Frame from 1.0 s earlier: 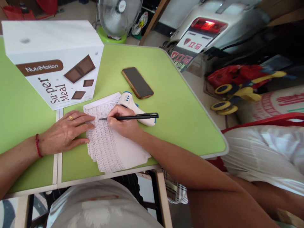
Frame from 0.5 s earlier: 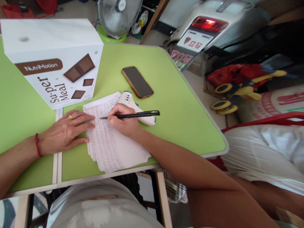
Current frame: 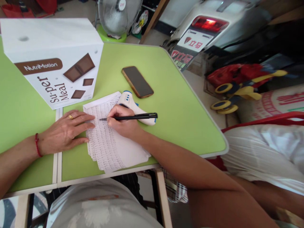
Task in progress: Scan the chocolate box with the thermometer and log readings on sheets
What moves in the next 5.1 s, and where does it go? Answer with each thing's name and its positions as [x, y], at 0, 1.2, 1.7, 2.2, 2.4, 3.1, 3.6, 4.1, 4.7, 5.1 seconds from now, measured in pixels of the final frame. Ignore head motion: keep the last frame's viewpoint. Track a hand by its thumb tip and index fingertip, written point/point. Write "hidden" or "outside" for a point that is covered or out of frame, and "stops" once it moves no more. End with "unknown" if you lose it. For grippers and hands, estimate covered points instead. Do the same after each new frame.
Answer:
black pen: [129, 117] [130, 117] [128, 119] [128, 118] [128, 118] [130, 118] [130, 117] [131, 117] [120, 128] [115, 128]
white and blue infrared thermometer: [133, 105] [133, 105] [133, 105] [133, 105] [133, 105] [133, 105] [133, 105] [133, 105] [133, 105] [125, 105]
left hand: [91, 140]/[94, 127] [90, 140]/[94, 127] [90, 141]/[94, 127] [90, 141]/[94, 127] [90, 141]/[94, 127] [91, 140]/[95, 127] [90, 140]/[94, 127] [90, 140]/[95, 128] [75, 123]/[72, 114] unknown
right hand: [108, 119]/[111, 120] [109, 118]/[112, 120] [106, 120]/[109, 122] [108, 119]/[110, 121] [107, 121]/[110, 122] [108, 121]/[111, 122] [109, 119]/[112, 120] [110, 119]/[113, 121] [116, 116]/[110, 118] [128, 114]/[128, 100]

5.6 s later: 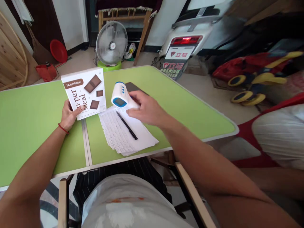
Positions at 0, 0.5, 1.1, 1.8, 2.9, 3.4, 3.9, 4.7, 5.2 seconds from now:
black pen: [127, 125] [127, 125] [127, 125] [127, 125] [127, 125] [127, 125] [131, 114] [137, 110] [134, 114]
white and blue infrared thermometer: [123, 98] [105, 122] [103, 123] [103, 122] [132, 107] stops
left hand: [85, 108]/[77, 100] [87, 110]/[84, 102] [88, 110]/[84, 102] [88, 110]/[84, 102] [88, 110]/[76, 98] unknown
right hand: [125, 113]/[123, 102] [98, 125]/[100, 127] [96, 125]/[99, 128] [96, 124]/[100, 128] [131, 115]/[135, 112] [127, 123]/[127, 120] [122, 116]/[121, 113] [121, 116]/[122, 115] [119, 117]/[121, 119]

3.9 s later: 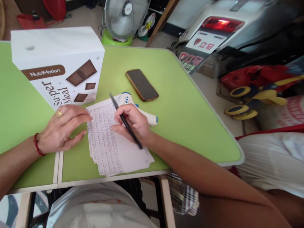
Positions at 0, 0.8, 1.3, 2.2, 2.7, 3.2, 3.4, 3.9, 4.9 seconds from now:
black pen: [126, 122] [136, 115] [130, 120] stops
left hand: [86, 133]/[95, 123] [92, 145]/[98, 127] stops
right hand: [113, 123]/[113, 115] [112, 118]/[113, 117] [109, 119]/[112, 122] stops

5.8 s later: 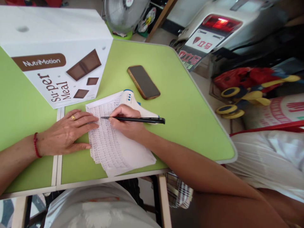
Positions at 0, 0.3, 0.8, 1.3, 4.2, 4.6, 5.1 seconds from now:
black pen: [133, 119] [132, 120] [135, 119] [134, 118] [112, 132] stops

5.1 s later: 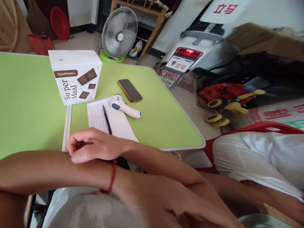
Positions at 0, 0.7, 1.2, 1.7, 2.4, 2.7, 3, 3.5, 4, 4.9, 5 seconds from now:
black pen: [107, 120] [107, 120] [111, 108] [123, 110] [120, 111] [119, 111] [120, 111] stops
right hand: [68, 163]/[75, 159] [107, 111]/[110, 113] [111, 110]/[106, 104] [109, 111]/[107, 111] [106, 114]/[104, 114] [106, 115]/[104, 114] [106, 115]/[104, 115] [107, 115]/[104, 115] [108, 114]/[105, 114] stops

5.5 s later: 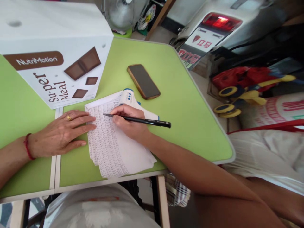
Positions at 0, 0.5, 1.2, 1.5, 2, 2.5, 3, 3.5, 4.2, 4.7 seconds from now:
right hand: [113, 117]/[111, 116] [112, 119]/[112, 121] [110, 121]/[111, 122] [110, 121]/[111, 123] [111, 120]/[112, 122] [112, 119]/[112, 121] [113, 119]/[114, 121] [114, 118]/[114, 121] [111, 121]/[111, 123] [111, 122]/[112, 124]

